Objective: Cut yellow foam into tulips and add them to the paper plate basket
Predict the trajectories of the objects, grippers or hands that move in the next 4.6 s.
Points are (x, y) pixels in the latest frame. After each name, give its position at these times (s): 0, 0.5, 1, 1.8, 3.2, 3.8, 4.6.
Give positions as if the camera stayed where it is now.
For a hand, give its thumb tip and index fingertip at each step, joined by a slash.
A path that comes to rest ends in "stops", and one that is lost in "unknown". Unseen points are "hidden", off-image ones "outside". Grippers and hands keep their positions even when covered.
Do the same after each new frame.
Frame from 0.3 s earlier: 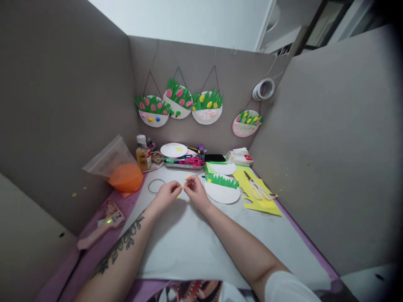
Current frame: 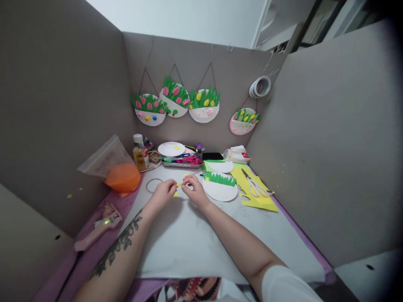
right hand: (183, 186)/(183, 187) (183, 186)/(183, 188) (183, 187)/(183, 188) (184, 185)/(183, 181) (182, 187)/(178, 188) (182, 187)/(179, 188) (192, 180)/(191, 185)

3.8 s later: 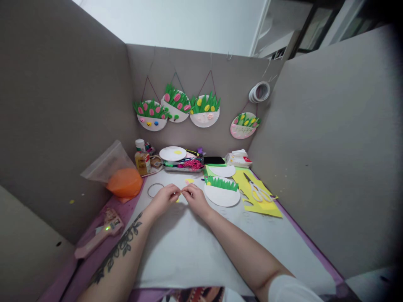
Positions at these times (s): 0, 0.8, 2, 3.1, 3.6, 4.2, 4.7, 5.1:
yellow foam tulip piece: (181, 192) (180, 186) (186, 190) (189, 189) (186, 190) stops
yellow foam petal piece: (178, 201) (178, 201) hidden (184, 196) (184, 192) hidden hidden hidden
left hand: (179, 195)/(181, 197) (178, 189)/(178, 192) (183, 192)/(184, 193) (181, 198)/(181, 198) (182, 194)/(178, 188) stops
right hand: (184, 192)/(180, 193) (193, 184)/(193, 190) (188, 188)/(188, 189) (190, 189)/(190, 191) stops

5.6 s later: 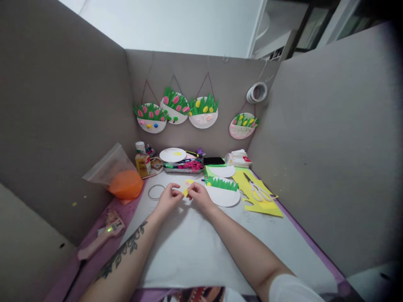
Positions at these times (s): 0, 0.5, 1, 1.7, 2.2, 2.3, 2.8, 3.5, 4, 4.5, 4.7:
left hand: (184, 195)/(179, 188) (183, 194)/(179, 191) (183, 194)/(179, 191) (184, 194)/(179, 191) (184, 194)/(180, 191) (184, 194)/(180, 191) (185, 194)/(184, 192) (185, 195)/(185, 200) (183, 193)/(184, 198) (183, 194)/(183, 198) (182, 191)/(182, 195)

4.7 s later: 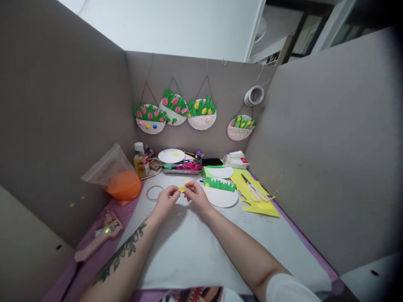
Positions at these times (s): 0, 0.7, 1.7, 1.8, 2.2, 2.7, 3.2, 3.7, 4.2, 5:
thin roll of tape: (155, 193) (155, 193) (155, 193) (155, 193) (155, 193) (155, 193) (155, 193) (157, 192) (179, 190) (182, 196)
yellow foam tulip piece: (183, 190) (184, 191) (183, 191) (184, 190) (184, 190) (183, 190) (183, 189) (182, 199) stops
left hand: (180, 192)/(180, 196) (181, 193)/(182, 196) (180, 191)/(183, 198) (180, 191)/(183, 194) (181, 192)/(182, 192) (182, 191)/(181, 196) (181, 191)/(182, 195) (156, 198)/(155, 199) (174, 193)/(172, 197) (179, 195)/(179, 202)
right hand: (185, 190)/(187, 187) (185, 191)/(185, 191) (185, 191)/(184, 193) (185, 191)/(186, 193) (185, 191)/(186, 195) (186, 189)/(186, 192) (186, 189)/(184, 190) (186, 197)/(184, 199) (183, 194)/(180, 188) (186, 193)/(182, 192)

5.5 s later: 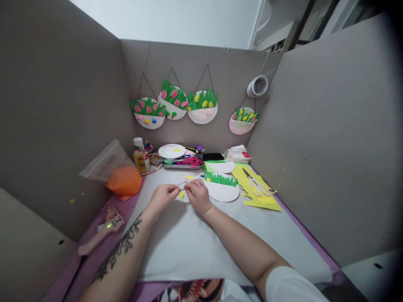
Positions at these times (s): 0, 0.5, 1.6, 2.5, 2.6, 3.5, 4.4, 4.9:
thin roll of tape: (183, 191) (160, 187) stops
yellow foam tulip piece: (182, 195) (182, 195) (186, 191) (184, 186) stops
left hand: (179, 191)/(180, 196) (162, 187)/(160, 190) (184, 192)/(183, 195) (185, 188)/(184, 193) (184, 188)/(183, 193) (178, 189)/(181, 192) (183, 190)/(183, 195) (182, 189)/(181, 192)
right hand: (187, 188)/(184, 190) (188, 190)/(183, 185) (189, 189)/(188, 182) (187, 185)/(190, 181) (187, 185)/(190, 182) (186, 189)/(185, 191) stops

